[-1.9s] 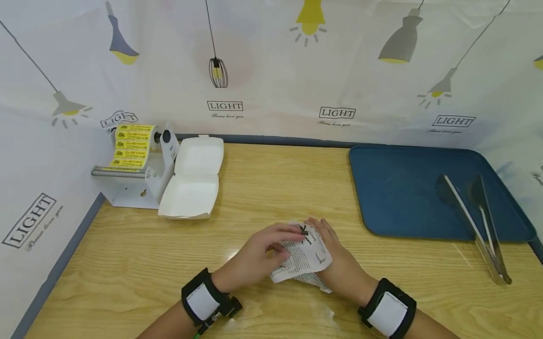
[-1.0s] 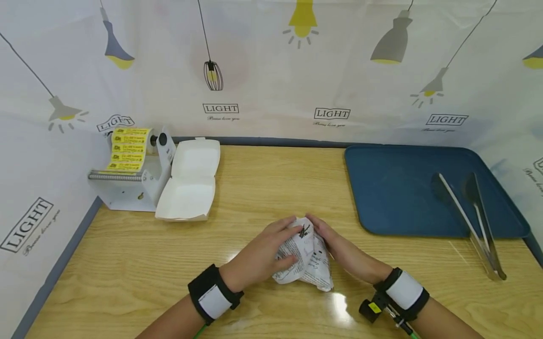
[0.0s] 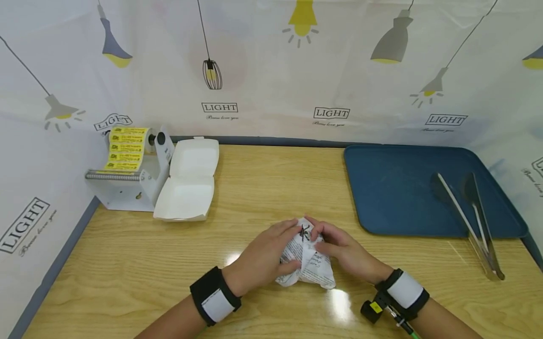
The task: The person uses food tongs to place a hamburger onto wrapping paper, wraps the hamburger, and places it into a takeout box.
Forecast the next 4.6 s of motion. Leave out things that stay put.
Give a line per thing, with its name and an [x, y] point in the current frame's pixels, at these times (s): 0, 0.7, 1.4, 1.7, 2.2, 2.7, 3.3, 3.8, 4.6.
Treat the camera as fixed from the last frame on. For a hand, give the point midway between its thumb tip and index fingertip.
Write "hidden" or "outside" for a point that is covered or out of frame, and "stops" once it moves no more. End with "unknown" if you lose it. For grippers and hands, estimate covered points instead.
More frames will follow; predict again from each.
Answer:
left hand: [300, 241] [300, 241] [300, 243] [300, 244] [299, 241] [224, 205] [114, 187] [128, 188] [108, 191]
right hand: [312, 238] [307, 226] [307, 226] [305, 229] [303, 236] stops

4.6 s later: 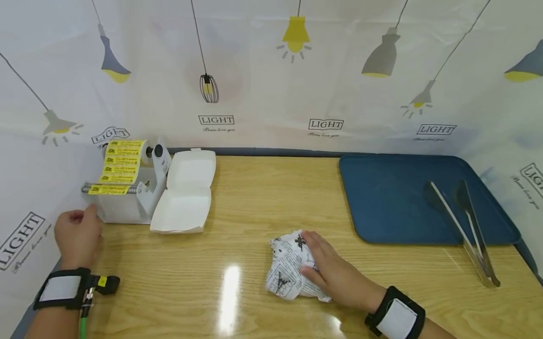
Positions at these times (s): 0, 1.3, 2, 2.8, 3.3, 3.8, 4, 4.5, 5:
yellow label sticker: [109, 189] [240, 229] [306, 256] stops
left hand: [104, 203] [224, 218] [293, 249] [297, 250] [297, 251] [291, 247] stops
right hand: [301, 245] [300, 245] [301, 247] [302, 245] [304, 239] [303, 241] [302, 241] [304, 240] [309, 236]

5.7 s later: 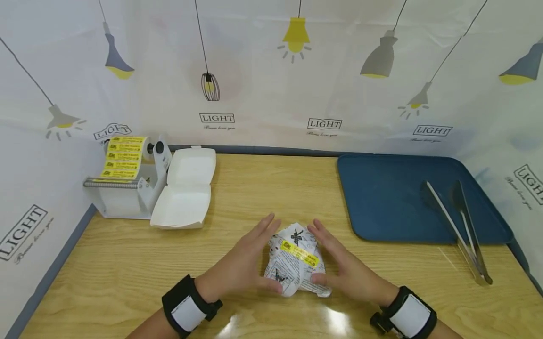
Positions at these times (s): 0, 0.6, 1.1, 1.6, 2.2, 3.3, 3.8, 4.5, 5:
hamburger wrapped in printed paper: [296, 261] [296, 262] [284, 260] [294, 259] [294, 259] [294, 259] [294, 259] [306, 254] [325, 257]
clamshell takeout box: [187, 188] [187, 188] [187, 188] [187, 188] [187, 188] [188, 185] [198, 198] [233, 213] [257, 227]
yellow label sticker: [300, 254] [299, 255] [299, 254] [299, 254] [299, 253] [299, 253] [299, 253] [307, 251] [325, 249]
left hand: [283, 248] [289, 255] [273, 247] [183, 216] [166, 206] [175, 206] [187, 218] [224, 235] [241, 248]
right hand: [309, 245] [302, 254] [295, 246] [247, 216] [193, 202] [203, 202] [213, 217] [244, 236] [262, 253]

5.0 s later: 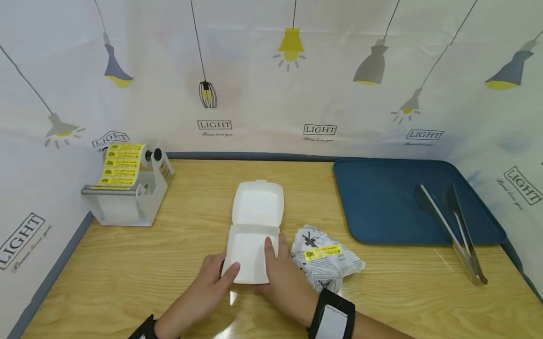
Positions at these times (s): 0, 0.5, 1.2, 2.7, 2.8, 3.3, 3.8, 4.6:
hamburger wrapped in printed paper: [323, 258] [333, 262] [337, 260] [335, 261] [335, 260] [340, 254] [286, 230] [274, 250]
clamshell takeout box: [255, 231] [267, 248] [268, 250] [277, 223] [277, 224] [277, 226] [272, 230] [272, 230]
yellow label sticker: [323, 252] [332, 253] [335, 254] [334, 256] [335, 255] [340, 250] [287, 226] [276, 246]
left hand: [239, 252] [250, 274] [233, 254] [326, 253] [327, 253] [332, 246] [284, 225] [275, 242]
right hand: [261, 258] [274, 277] [286, 279] [328, 256] [328, 256] [335, 247] [287, 229] [275, 247]

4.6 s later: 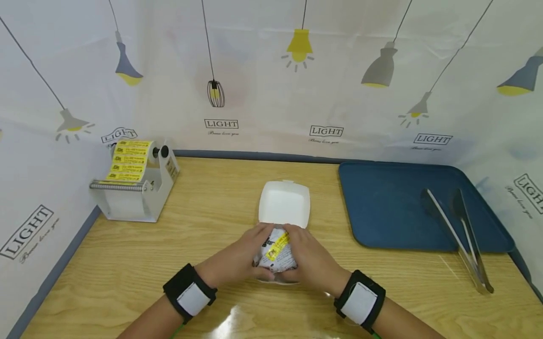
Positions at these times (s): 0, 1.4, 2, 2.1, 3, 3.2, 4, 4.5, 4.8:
clamshell takeout box: [283, 226] [283, 226] [283, 226] [283, 226] [283, 226] [283, 226] [277, 225] [273, 223] [271, 225]
left hand: [278, 242] [267, 237] [268, 237] [268, 237] [235, 185] [236, 179] [253, 179] [245, 177] [243, 182]
right hand: [279, 247] [296, 239] [296, 247] [296, 246] [311, 195] [305, 188] [306, 183] [308, 183] [309, 186]

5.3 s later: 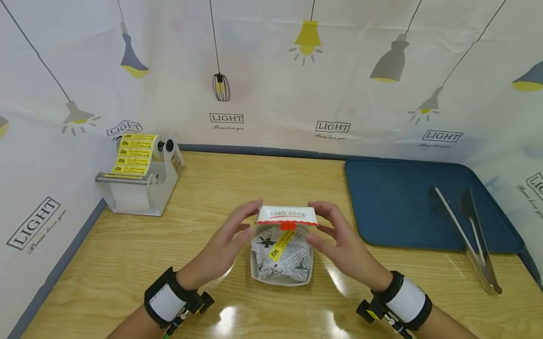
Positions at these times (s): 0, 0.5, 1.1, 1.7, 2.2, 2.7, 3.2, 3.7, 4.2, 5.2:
clamshell takeout box: [284, 240] [283, 249] [282, 252] [282, 249] [282, 249] [282, 247] [283, 247] [285, 245] [287, 245] [288, 238]
left hand: [260, 212] [270, 254] [276, 261] [274, 256] [274, 258] [275, 257] [276, 257] [274, 245] [277, 234] [286, 239]
right hand: [307, 219] [298, 252] [295, 264] [296, 257] [288, 262] [281, 256] [286, 257] [291, 242] [292, 227] [294, 219]

